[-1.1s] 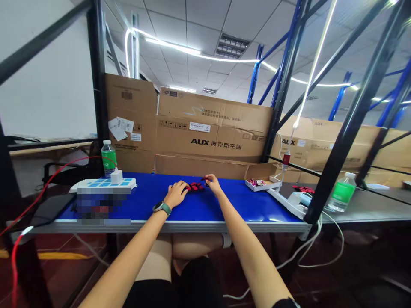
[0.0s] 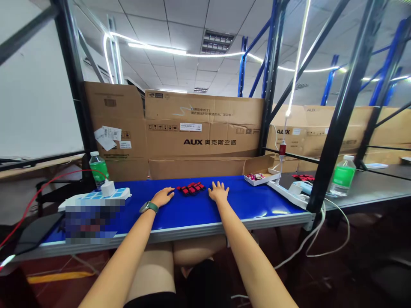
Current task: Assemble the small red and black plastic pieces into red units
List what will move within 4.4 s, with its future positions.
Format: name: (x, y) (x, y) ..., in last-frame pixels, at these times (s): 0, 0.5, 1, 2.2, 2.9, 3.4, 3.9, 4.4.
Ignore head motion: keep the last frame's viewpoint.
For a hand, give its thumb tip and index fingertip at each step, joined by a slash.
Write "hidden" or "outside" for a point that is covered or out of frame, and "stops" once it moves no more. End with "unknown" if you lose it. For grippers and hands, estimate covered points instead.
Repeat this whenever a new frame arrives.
left hand: (174, 193)/(174, 189) (174, 193)/(176, 187) (178, 195)/(184, 190) (186, 193)/(189, 189) (186, 193)/(188, 189) (185, 193)/(186, 188) (184, 190)/(183, 185) (185, 192)/(186, 188)
right hand: (210, 188)/(212, 182) (210, 189)/(213, 187) (200, 187)/(199, 185) (191, 191)/(191, 191) (191, 189)/(192, 191) (192, 188)/(192, 189) (200, 181)/(196, 182) (185, 196)/(186, 187)

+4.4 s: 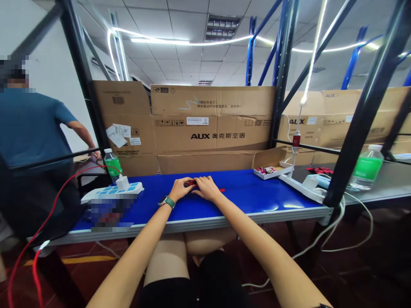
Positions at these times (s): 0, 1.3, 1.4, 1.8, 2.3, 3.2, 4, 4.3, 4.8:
red webbing strap: (193, 182) (179, 185) (179, 187) (173, 186) (185, 191) (185, 199) stops
black plastic buckle piece: (186, 184) (177, 206) stops
left hand: (195, 185)/(195, 181) (165, 178)/(162, 175) (166, 178)/(165, 174) (168, 172)/(168, 171) (184, 186)/(185, 184) (190, 187)/(193, 183) (197, 192)/(200, 186) (194, 186)/(198, 179) (191, 182)/(192, 176)
right hand: (194, 189)/(195, 180) (197, 187)/(196, 185) (199, 184)/(198, 183) (200, 189)/(198, 187) (204, 186)/(199, 184) (202, 190)/(199, 187) (203, 187)/(197, 182) (204, 182)/(202, 177) (205, 178)/(207, 178)

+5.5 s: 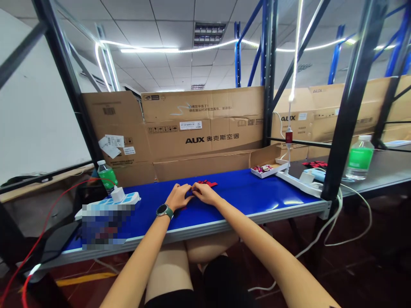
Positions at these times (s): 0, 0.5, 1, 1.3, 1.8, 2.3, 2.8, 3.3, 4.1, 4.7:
red webbing strap: (182, 206) (182, 206) (182, 206) (180, 201) (177, 200) (171, 200) stops
red webbing strap: (193, 189) (206, 180) (228, 170) (217, 169) (208, 188) (165, 207) stops
left hand: (193, 196)/(192, 192) (194, 195)/(192, 191) (194, 197)/(193, 188) (180, 187)/(183, 186) (177, 194)/(180, 192) (183, 193)/(181, 189) (182, 194)/(181, 192) (181, 192)/(181, 191) (151, 190)/(153, 182) (192, 175)/(192, 170)
right hand: (193, 193)/(192, 192) (220, 172)/(217, 172) (235, 170)/(231, 167) (225, 171)/(223, 165) (201, 172)/(201, 170) (188, 176)/(189, 174) (225, 162)/(224, 168) (210, 170)/(211, 174) (206, 183)/(206, 184) (209, 175)/(209, 176)

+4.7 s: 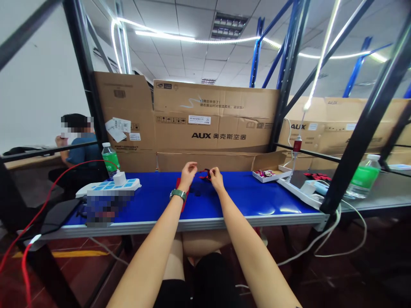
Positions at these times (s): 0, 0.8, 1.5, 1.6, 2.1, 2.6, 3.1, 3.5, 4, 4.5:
red webbing strap: (208, 175) (198, 196) (202, 195) (202, 194) (199, 196) (200, 197) (203, 196) (206, 194) (214, 191) (200, 192)
left hand: (196, 169)/(196, 164) (197, 199)/(202, 192) (199, 201)/(202, 193) (199, 201)/(201, 194) (202, 200)/(203, 196) (203, 203)/(203, 197) (203, 202)/(204, 195) (203, 201)/(203, 195) (201, 197)/(201, 190) (197, 197)/(202, 187)
right hand: (211, 171)/(211, 172) (200, 201)/(199, 196) (204, 200)/(204, 195) (204, 200)/(204, 195) (205, 195)/(206, 197) (204, 196)/(205, 198) (209, 190)/(209, 194) (212, 188)/(214, 191) (225, 190)/(231, 178) (203, 196)/(199, 187)

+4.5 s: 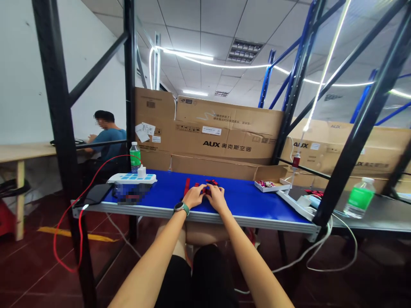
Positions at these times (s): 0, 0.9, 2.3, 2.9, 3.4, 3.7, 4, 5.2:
red webbing strap: (206, 191) (199, 183) (182, 188) (184, 183) (184, 183) (184, 183) hidden hidden
red webbing strap: (213, 182) (213, 182) (213, 182) (213, 182) (212, 182) (207, 176) (206, 181) (211, 182)
left hand: (204, 194)/(208, 187) (186, 179)/(187, 179) (180, 189)/(184, 186) (192, 197)/(195, 191) (191, 196)/(195, 190) (191, 193)/(193, 186) (203, 190)/(202, 176) (204, 189)/(205, 184)
right hand: (208, 194)/(206, 186) (212, 195)/(213, 194) (179, 203)/(178, 202) (219, 191)/(219, 192) (213, 186)/(213, 185) (213, 181)/(212, 180) (210, 184)/(210, 183) (219, 182)/(215, 182)

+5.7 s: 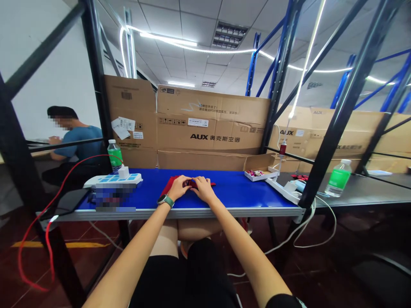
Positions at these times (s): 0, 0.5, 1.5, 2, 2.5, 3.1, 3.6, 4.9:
red webbing strap: (193, 182) (195, 183) (194, 185) (185, 176) (179, 182) (192, 195) (189, 188) (189, 188)
left hand: (191, 185)/(193, 180) (192, 184)/(190, 185) (191, 182)/(189, 184) (171, 172)/(172, 173) (166, 171)/(164, 171) (187, 188)/(188, 181) (186, 185)/(182, 184) (179, 186)/(180, 186)
right hand: (194, 187)/(193, 179) (199, 185)/(193, 178) (192, 186)/(195, 182) (199, 181)/(202, 180) (202, 184)/(201, 177) (202, 180)/(202, 182) (197, 184)/(200, 187) (189, 192)/(189, 191)

